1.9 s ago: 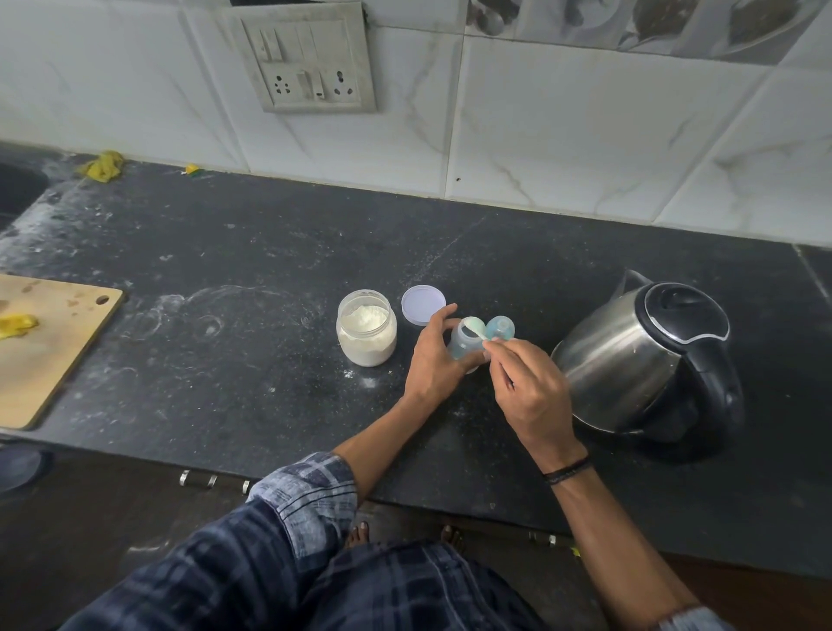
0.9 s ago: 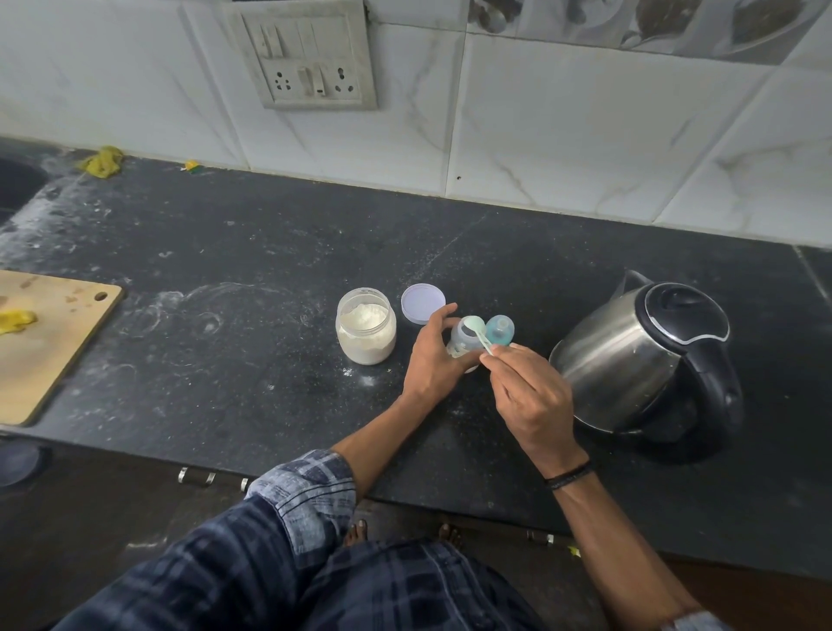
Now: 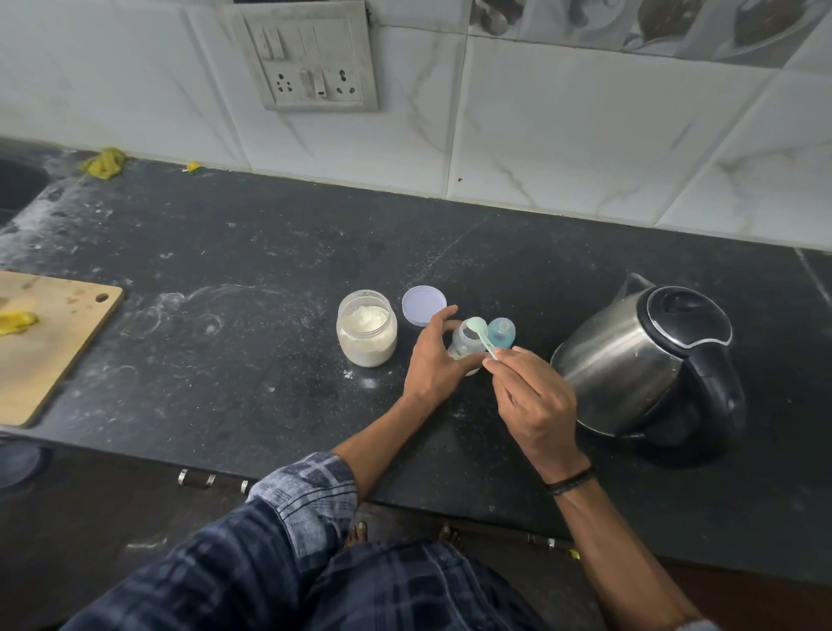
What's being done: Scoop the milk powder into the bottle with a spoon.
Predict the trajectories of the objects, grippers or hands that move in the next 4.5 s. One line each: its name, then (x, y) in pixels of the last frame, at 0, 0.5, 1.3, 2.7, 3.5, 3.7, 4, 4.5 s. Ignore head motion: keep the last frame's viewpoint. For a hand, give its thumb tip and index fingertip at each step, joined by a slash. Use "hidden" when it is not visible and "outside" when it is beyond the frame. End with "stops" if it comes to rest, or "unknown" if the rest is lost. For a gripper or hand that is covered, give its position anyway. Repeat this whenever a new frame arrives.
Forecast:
mint green measuring spoon: (482, 336) (482, 337) (480, 337) (481, 313) (370, 318) stops
left hand: (489, 352)/(454, 309) (491, 354)/(454, 310) (490, 356)/(454, 310) (460, 376)/(438, 343) (354, 368)/(341, 356) (353, 366)/(342, 352) (391, 364)/(383, 353) (461, 378)/(459, 365)
right hand: (497, 363)/(497, 355) (497, 360)/(495, 357) (497, 361)/(495, 360) (509, 335)/(517, 328) (376, 304)/(370, 301) (375, 296)/(372, 294) (449, 302)/(444, 301) (587, 362)/(584, 350)

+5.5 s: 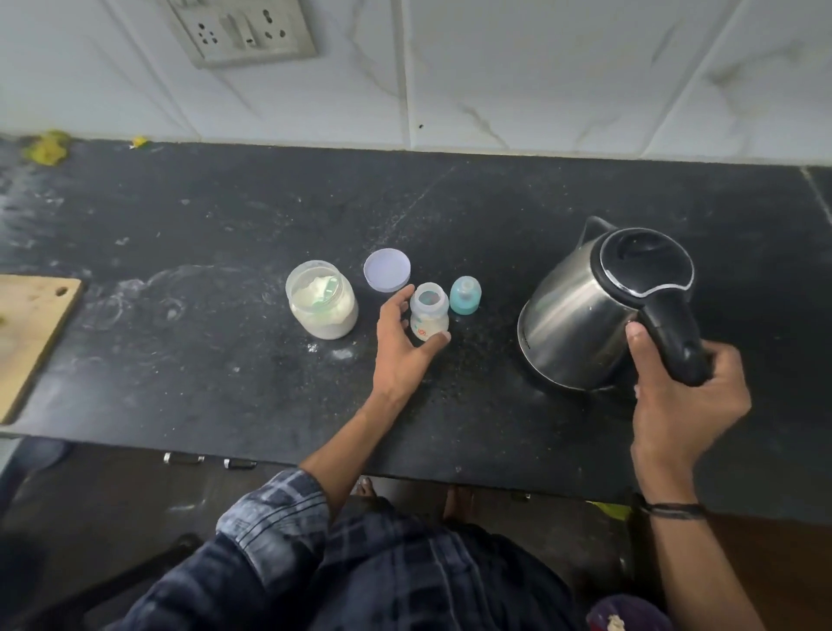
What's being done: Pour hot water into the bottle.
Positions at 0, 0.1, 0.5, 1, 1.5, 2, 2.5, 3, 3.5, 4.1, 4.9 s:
clear baby bottle: (429, 312) (430, 312) (424, 308) (418, 303) (419, 303) (414, 302) (405, 304) stops
steel electric kettle: (607, 308) (607, 310) (586, 335) (547, 344) (534, 333) (522, 326) (510, 325) (501, 323) stops
left hand: (446, 341)/(415, 294) (444, 337)/(418, 291) (441, 327)/(425, 287) (438, 320)/(415, 284) (438, 320)/(411, 288) (435, 316)/(406, 286) (428, 316)/(398, 289) (426, 315)/(396, 289) (426, 314)/(395, 286) (426, 315)/(394, 286) (430, 320)/(397, 288)
right hand: (635, 321)/(672, 347) (639, 322)/(676, 346) (641, 349)/(671, 359) (590, 358)/(619, 341) (565, 335)/(585, 307) (544, 312)/(567, 290) (517, 312)/(544, 288) (505, 308)/(530, 281) (504, 308)/(526, 276) stops

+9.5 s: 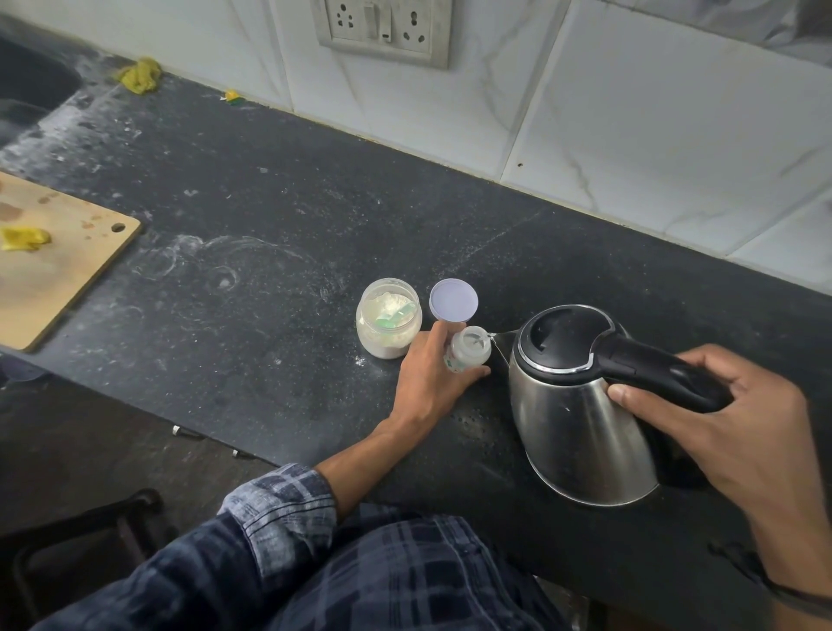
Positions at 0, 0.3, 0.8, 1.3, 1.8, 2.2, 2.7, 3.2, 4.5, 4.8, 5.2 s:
clear baby bottle: (468, 349) (468, 349) (468, 348) (468, 349) (468, 349) (467, 349) (468, 348) (468, 349) (491, 356) stops
steel electric kettle: (580, 401) (580, 401) (580, 400) (580, 401) (579, 401) (581, 401) (580, 401) (580, 401) (634, 431) (678, 432) (703, 432)
left hand: (489, 372)/(462, 334) (488, 372)/(460, 334) (489, 371)/(461, 333) (489, 370)/(461, 334) (490, 370)/(462, 332) (490, 371)/(463, 333) (490, 371)/(462, 334) (490, 369)/(462, 332) (514, 382)/(490, 335) stops
right hand: (613, 396)/(648, 373) (613, 393)/(647, 372) (608, 392)/(644, 372) (612, 393)/(646, 371) (609, 392)/(647, 372) (612, 393)/(648, 371) (610, 392)/(645, 368) (610, 392)/(645, 370) (710, 444)/(736, 440) (762, 456)/(778, 467) (752, 454)/(776, 491)

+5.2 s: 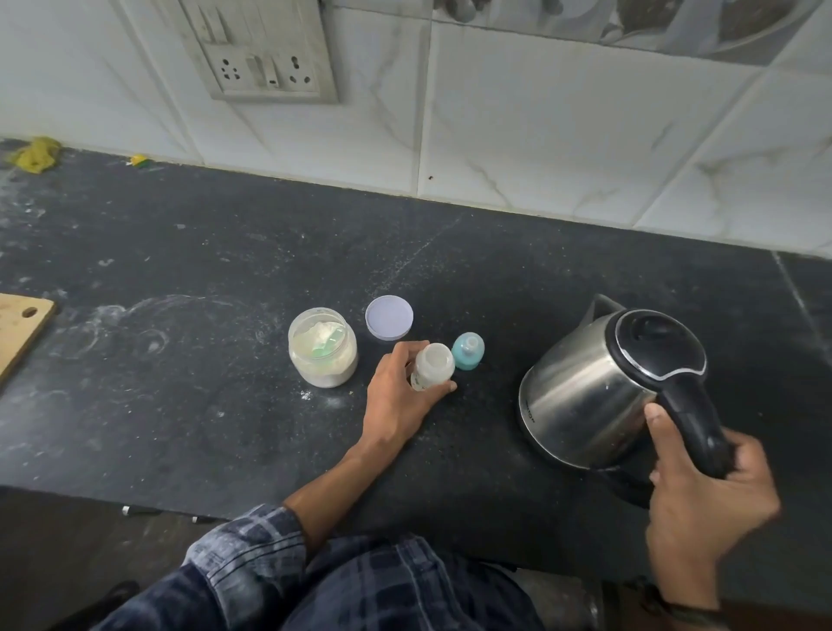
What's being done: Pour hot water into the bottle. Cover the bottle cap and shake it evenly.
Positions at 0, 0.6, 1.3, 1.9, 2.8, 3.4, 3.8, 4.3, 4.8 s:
teal bottle cap with clear cover: (467, 350) (467, 350) (464, 353) (449, 348) (434, 356) stops
right hand: (656, 402)/(685, 430) (615, 441)/(675, 461) (470, 369)/(454, 337) (445, 365)/(446, 323) (428, 369)/(431, 314) (425, 364)/(440, 321) (426, 361)/(440, 318) (427, 360)/(441, 326) (426, 361)/(437, 320)

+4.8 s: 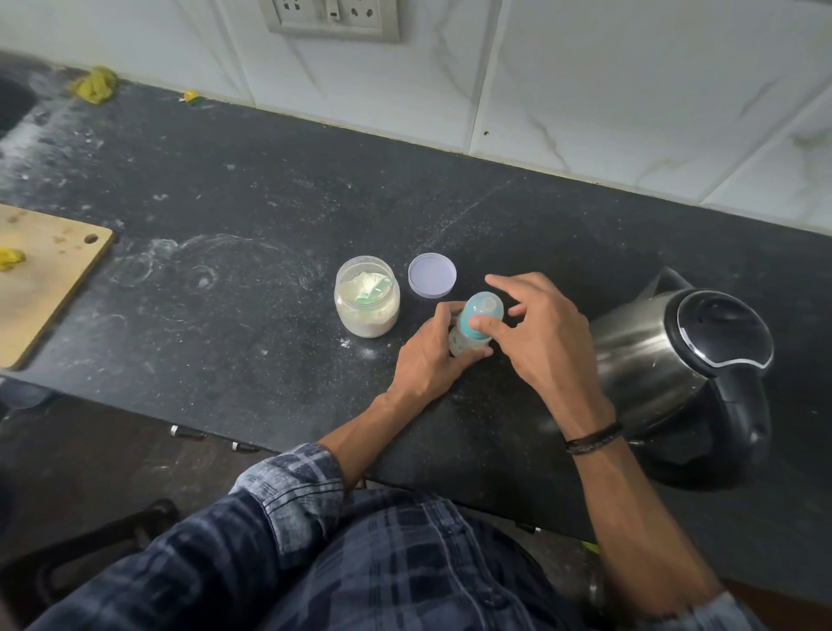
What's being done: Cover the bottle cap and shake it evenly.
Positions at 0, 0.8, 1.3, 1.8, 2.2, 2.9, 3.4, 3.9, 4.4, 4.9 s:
clear baby bottle: (464, 338) (464, 339) (464, 339) (462, 338) (462, 338) (461, 340) (459, 339) (458, 340) (465, 343) (535, 266)
teal bottle cap with clear cover: (481, 315) (481, 315) (481, 314) (481, 313) (478, 313) (478, 317) (477, 315) (475, 315) (477, 317) (633, 236)
left hand: (490, 348)/(463, 310) (489, 347)/(463, 310) (485, 345)/(463, 310) (488, 345)/(463, 310) (483, 347)/(465, 312) (482, 343)/(468, 312) (471, 345)/(463, 312) (474, 343)/(462, 312) (453, 354)/(442, 320) (433, 342)/(436, 336)
right hand: (473, 318)/(488, 278) (464, 323)/(488, 290) (458, 333)/(486, 276) (469, 331)/(485, 289) (468, 332)/(483, 295) (471, 341)/(478, 290) (467, 340)/(480, 298) (460, 340)/(481, 295) (448, 356)/(481, 284) (515, 263)/(642, 198)

